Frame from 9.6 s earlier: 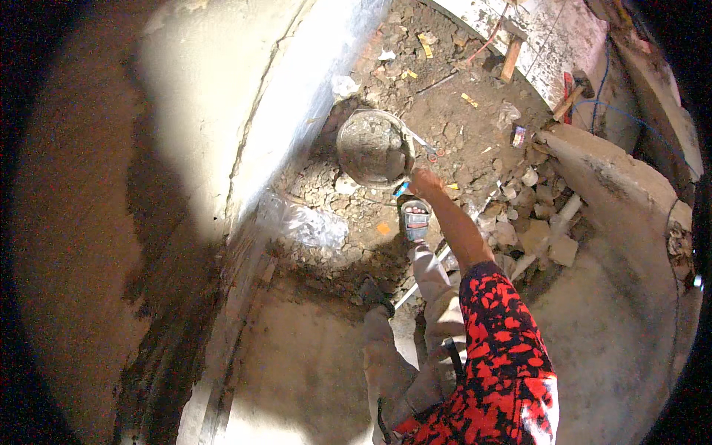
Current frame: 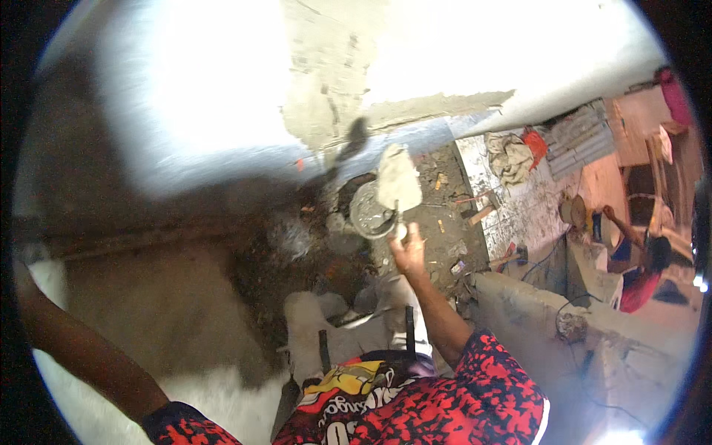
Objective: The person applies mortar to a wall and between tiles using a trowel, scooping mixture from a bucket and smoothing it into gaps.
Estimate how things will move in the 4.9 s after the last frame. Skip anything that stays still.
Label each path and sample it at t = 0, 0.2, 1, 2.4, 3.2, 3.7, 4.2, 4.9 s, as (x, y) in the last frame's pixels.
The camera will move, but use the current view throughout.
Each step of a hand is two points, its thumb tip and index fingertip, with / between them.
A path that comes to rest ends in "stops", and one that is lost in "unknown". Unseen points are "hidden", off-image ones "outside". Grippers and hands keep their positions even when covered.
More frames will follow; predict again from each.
steel trowel with wooden handle: (398, 189) (371, 202) (380, 169) (377, 146) (373, 156) (344, 178) (335, 183) (344, 199)
right hand: (393, 235)/(401, 231) (366, 237)/(374, 232) (385, 205)/(392, 197) (398, 170)/(405, 157) (388, 189)/(393, 181) (344, 213)/(346, 207) (321, 214)/(327, 210) (336, 230)/(338, 221)

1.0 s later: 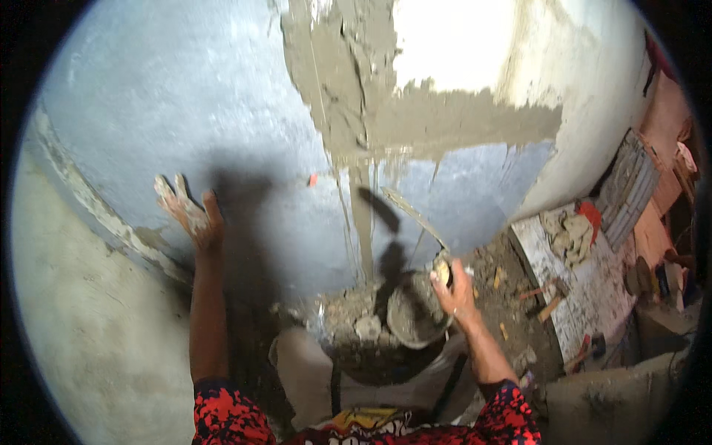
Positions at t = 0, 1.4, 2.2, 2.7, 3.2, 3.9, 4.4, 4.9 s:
steel trowel with wooden handle: (425, 225) (418, 182) (412, 181) (373, 213) (361, 220) (367, 222) (357, 212) (334, 152)
left hand: (212, 190)/(176, 172) (218, 193)/(194, 180) stops
right hand: (433, 275)/(443, 267) (449, 214)/(456, 196) (436, 230)/(442, 221) (371, 266)/(375, 264) (337, 266)/(347, 266) (351, 273)/(357, 266) (334, 256)/(342, 253) (313, 207)/(321, 205)

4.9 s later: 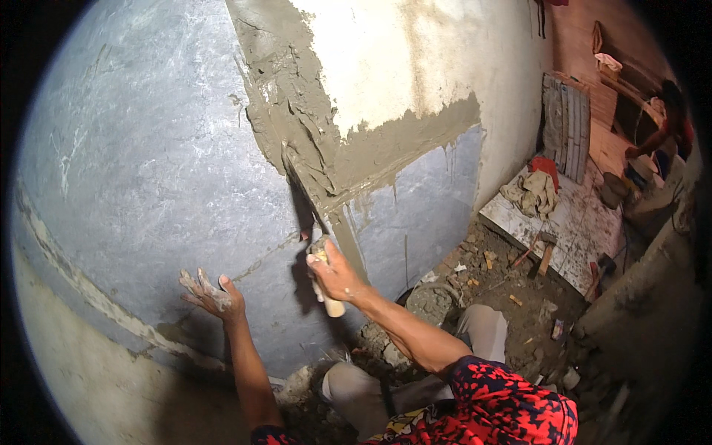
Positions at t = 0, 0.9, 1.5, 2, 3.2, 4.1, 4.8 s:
steel trowel with wooden handle: (310, 207) (320, 188) (317, 179) (331, 189) (342, 191) (457, 299) (495, 308)
left hand: (221, 276)/(198, 269) (221, 276)/(198, 270) (221, 276)/(199, 269) (220, 274)/(198, 268) (220, 277)/(198, 270) (220, 279)/(182, 271) (189, 291)/(168, 292)
right hand: (310, 256)/(316, 254) (324, 235)/(319, 233) (305, 221)/(312, 222) (348, 231)/(345, 237) (344, 237)/(340, 240) (483, 305)/(479, 296) (523, 306)/(522, 299)

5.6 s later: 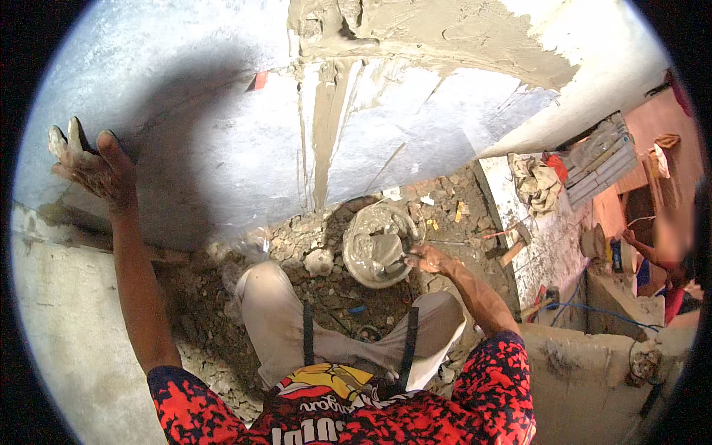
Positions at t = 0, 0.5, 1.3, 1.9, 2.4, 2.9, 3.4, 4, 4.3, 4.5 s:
steel trowel with wooden handle: (392, 251) (395, 257) (360, 57) (309, 76) (314, 28) (369, 45) (305, 97) (441, 58) (432, 11) outside
left hand: (109, 135)/(73, 114) (105, 130)/(69, 112) (115, 130)/(88, 115) (114, 134)/(89, 117) (119, 131)/(95, 114) (118, 132)/(93, 114) (115, 130)/(94, 114) (124, 128)/(98, 111) stops
right hand: (406, 260)/(410, 250) (415, 273)/(412, 269) (356, 142)/(379, 117) (322, 179)/(338, 142) (313, 111)/(336, 105) (350, 129)/(362, 130) (331, 168)/(347, 157) (529, 120)/(539, 111) (535, 55)/(527, 36) (518, 29)/(497, 1)

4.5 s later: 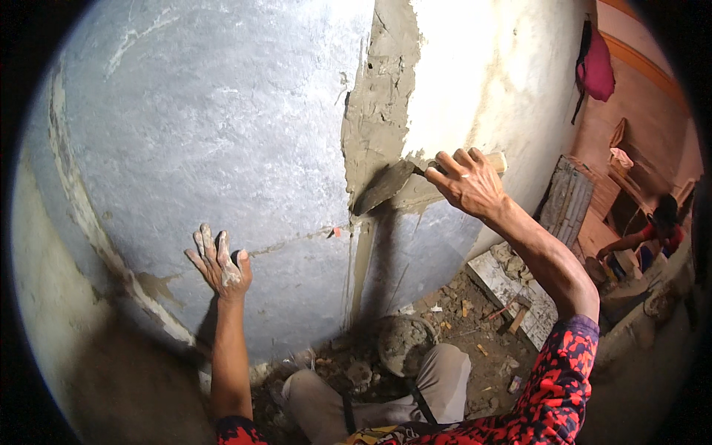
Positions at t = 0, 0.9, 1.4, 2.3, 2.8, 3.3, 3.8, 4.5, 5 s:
steel trowel with wooden handle: (395, 180) (408, 63) (451, 20) (389, 153) (405, 66) (446, 77) (399, 67) (394, 95) (442, 314)
right hand: (443, 180)/(431, 170) (457, 59)/(461, 49) (493, 49)/(499, 45) (428, 171)/(436, 156) (413, 107)/(407, 123) (447, 108)/(445, 123) (403, 107)/(401, 127) (415, 122)/(403, 147) (479, 323)/(471, 310)

